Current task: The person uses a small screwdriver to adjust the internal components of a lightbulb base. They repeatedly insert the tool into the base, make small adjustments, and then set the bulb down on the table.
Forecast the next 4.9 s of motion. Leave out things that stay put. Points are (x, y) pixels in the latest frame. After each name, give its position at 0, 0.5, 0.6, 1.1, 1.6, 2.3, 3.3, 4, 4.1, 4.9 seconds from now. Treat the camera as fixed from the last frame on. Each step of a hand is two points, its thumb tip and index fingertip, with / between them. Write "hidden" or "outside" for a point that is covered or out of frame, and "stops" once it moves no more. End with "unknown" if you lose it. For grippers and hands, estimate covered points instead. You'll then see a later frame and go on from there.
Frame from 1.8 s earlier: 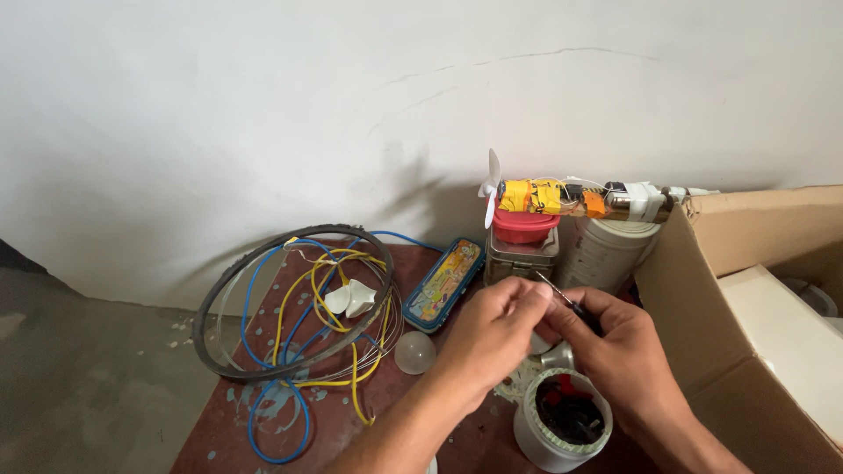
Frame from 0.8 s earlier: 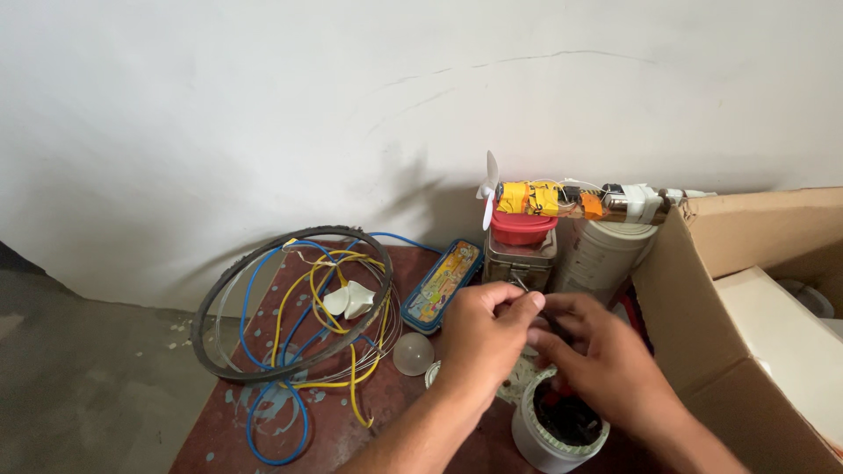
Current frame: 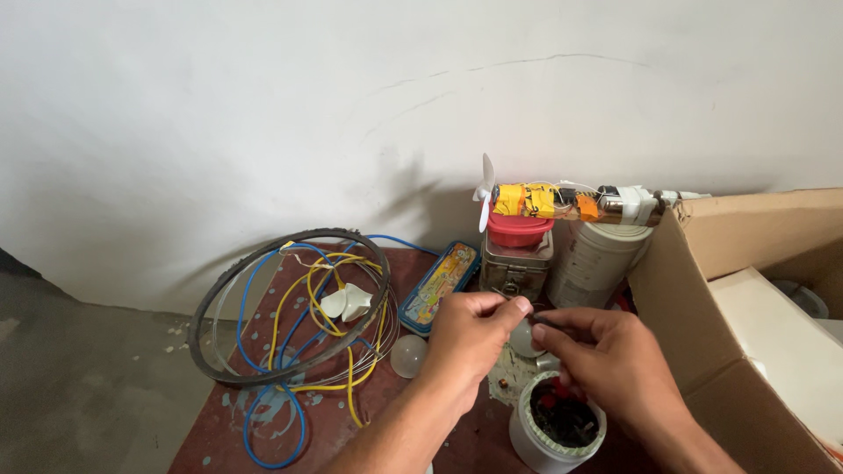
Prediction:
left hand: (528, 303)/(525, 327) (521, 305)/(521, 322) (522, 306)/(526, 321) (520, 301)/(527, 314) (516, 297)/(529, 309) (517, 295)/(532, 305) (520, 301)/(534, 307) (517, 294)/(531, 298) stops
right hand: (538, 330)/(538, 333) (542, 331)/(547, 330) (547, 343)/(562, 331) (535, 342)/(553, 332) (529, 341)/(534, 330) (548, 328)/(546, 328) (534, 330)/(528, 332) (547, 322)/(542, 309) (547, 323)/(542, 309) (553, 302)/(532, 320)

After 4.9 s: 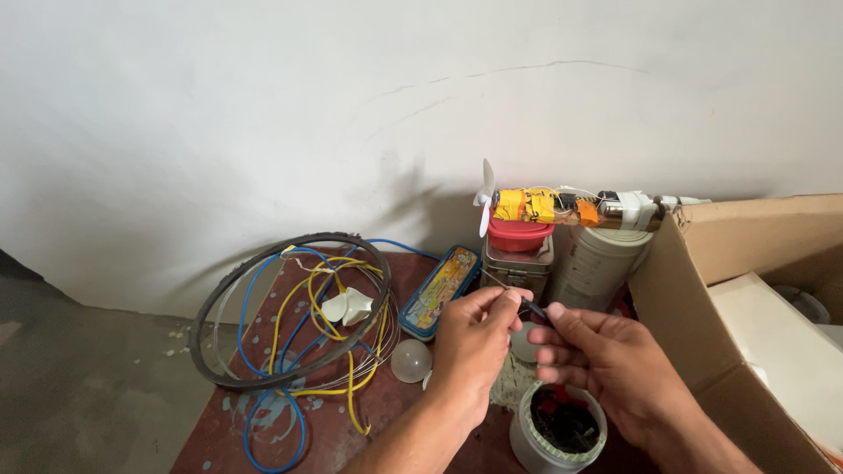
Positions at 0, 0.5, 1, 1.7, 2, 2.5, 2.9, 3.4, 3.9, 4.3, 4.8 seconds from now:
left hand: (514, 294)/(531, 298) (512, 295)/(530, 300) (514, 296)/(531, 303) (522, 306)/(534, 312) (523, 307)/(534, 313) (518, 299)/(533, 307) (510, 294)/(526, 312) (512, 296)/(521, 319) stops
right hand: (552, 306)/(530, 324) (545, 322)/(549, 307) (548, 324)/(546, 311) (560, 311)/(553, 296) (558, 313)/(553, 299) (548, 308)/(535, 322) (542, 326)/(541, 313) (548, 323)/(549, 314) (549, 312)/(536, 319) (554, 311)/(533, 333) (558, 307)/(536, 330)

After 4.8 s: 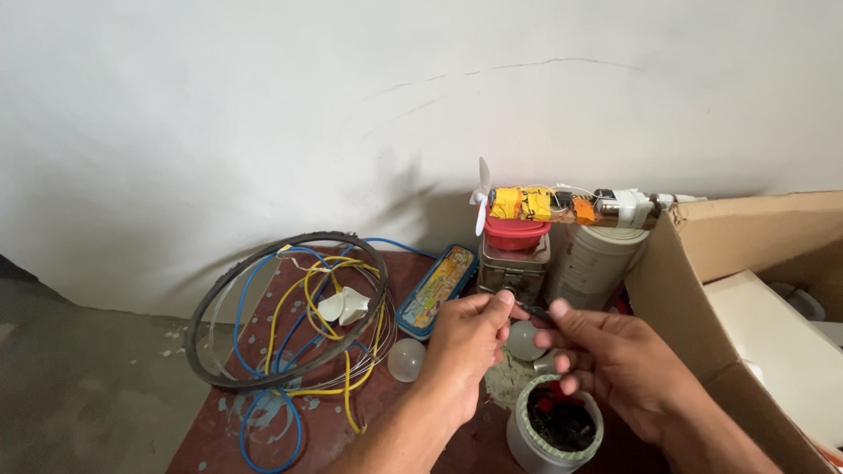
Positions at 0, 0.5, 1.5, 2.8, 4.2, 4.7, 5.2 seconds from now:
small black-handled screwdriver: (529, 309) (534, 309) (532, 314) (563, 283) (567, 282) (573, 279) (560, 286)
left hand: (506, 294)/(515, 320) (508, 294)/(516, 319) (506, 294)/(515, 322) (527, 308)/(529, 319) (526, 303)/(528, 309) (519, 319)/(524, 321) (521, 304)/(530, 306)
right hand: (553, 305)/(532, 329) (553, 304)/(531, 334) (554, 308)/(533, 336) (589, 292)/(575, 295) (591, 293)/(578, 297) (595, 289)/(582, 298) (582, 295)/(569, 296)

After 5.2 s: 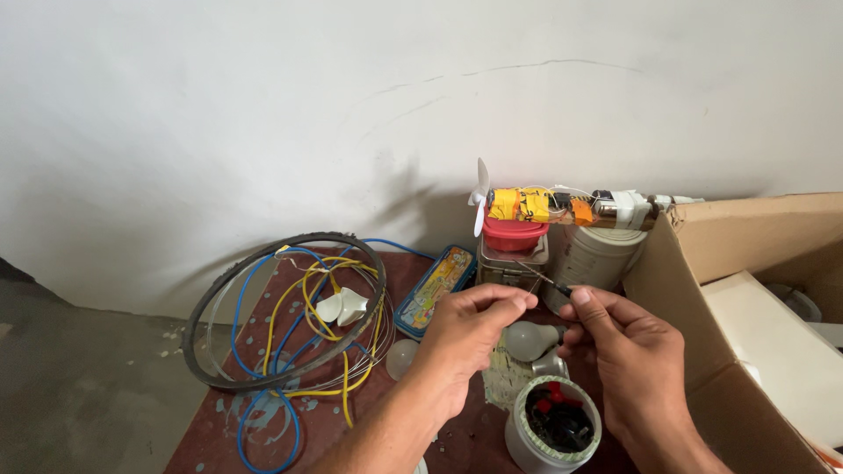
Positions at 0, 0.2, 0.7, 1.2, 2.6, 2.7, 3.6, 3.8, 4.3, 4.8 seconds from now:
small black-handled screwdriver: (560, 287) (565, 283) (546, 292) (535, 298) (543, 297) (541, 299) (534, 301) (538, 302) (527, 305) (531, 314)
left hand: (521, 305)/(530, 307) (519, 320)/(521, 316) (521, 307)/(531, 307) (511, 299)/(518, 303) (505, 306)/(517, 275) (511, 291)/(519, 285) (514, 300)/(520, 306) (515, 299)/(524, 300) (512, 295)/(516, 301) (506, 297)/(513, 301)
right hand: (583, 296)/(569, 297) (589, 294)/(578, 293) (572, 302)/(559, 300) (562, 307)/(547, 304) (567, 304)/(555, 301) (565, 306)/(556, 299) (550, 317)/(546, 305) (551, 316)/(552, 304) (541, 332)/(535, 316) (541, 339)/(549, 312)

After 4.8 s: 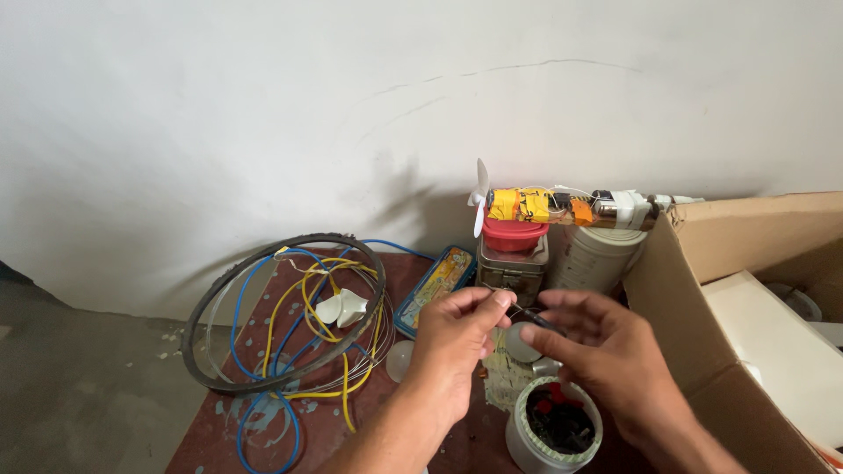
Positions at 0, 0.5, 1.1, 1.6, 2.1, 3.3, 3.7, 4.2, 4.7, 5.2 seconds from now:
small black-handled screwdriver: (529, 315) (529, 313) (538, 303) (543, 307) (526, 310) (521, 310) (521, 313) (517, 315) (518, 325) (584, 298)
left hand: (505, 297)/(511, 302) (507, 298)/(514, 298) (508, 302)/(516, 299) (510, 301)/(516, 295) (505, 295)/(510, 301) (506, 296)/(517, 295) (506, 298)/(520, 301) (499, 303)/(519, 315) (509, 308)/(515, 335) (520, 321)/(531, 332)
right hand: (539, 340)/(548, 313) (538, 331)/(533, 324) (557, 313)/(547, 316) (556, 321)/(558, 309) (544, 325)/(535, 322) (540, 317)/(532, 325) (534, 329)/(535, 313) (535, 327)/(532, 317) (527, 342)/(524, 324) (588, 306)/(571, 313)

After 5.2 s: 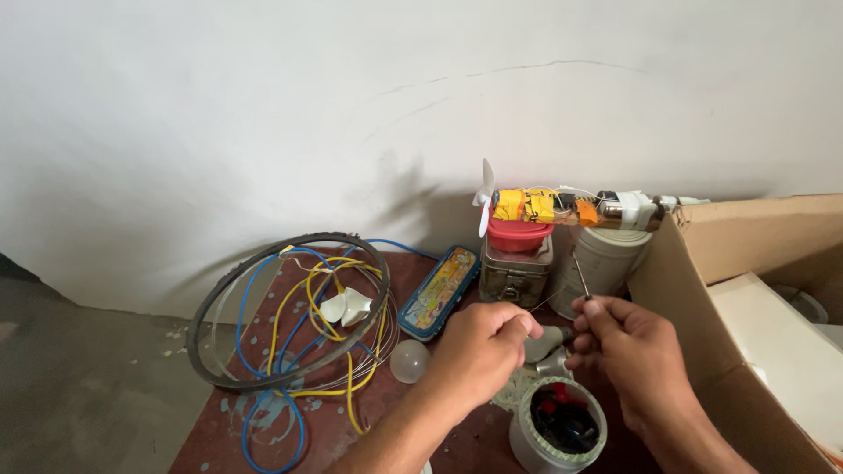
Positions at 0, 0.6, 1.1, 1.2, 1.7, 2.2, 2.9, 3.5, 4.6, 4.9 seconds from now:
small black-handled screwdriver: (587, 298) (588, 303) (590, 303) (592, 302) (598, 298) (615, 299) (540, 311) (548, 309) (548, 315) (525, 308)
thin copper wire: (552, 296) (534, 286) (518, 281) (518, 283) (525, 279) (520, 279) hidden hidden hidden hidden
left hand: (524, 321)/(534, 332) (490, 295)/(504, 279) (442, 262)/(446, 282) (441, 262)/(438, 286) (442, 284)/(456, 285) (401, 282)/(412, 278) (501, 274)/(513, 270) (538, 316)/(538, 310) (539, 301)/(536, 309) (521, 290)/(529, 308)
right hand: (591, 306)/(575, 313) (595, 306)/(577, 312) (596, 309)/(579, 312) (597, 306)/(581, 311) (603, 302)/(584, 307) (614, 305)/(600, 306) (545, 323)/(534, 329) (549, 320)/(547, 319) (547, 327)/(561, 323) (539, 316)/(522, 340)

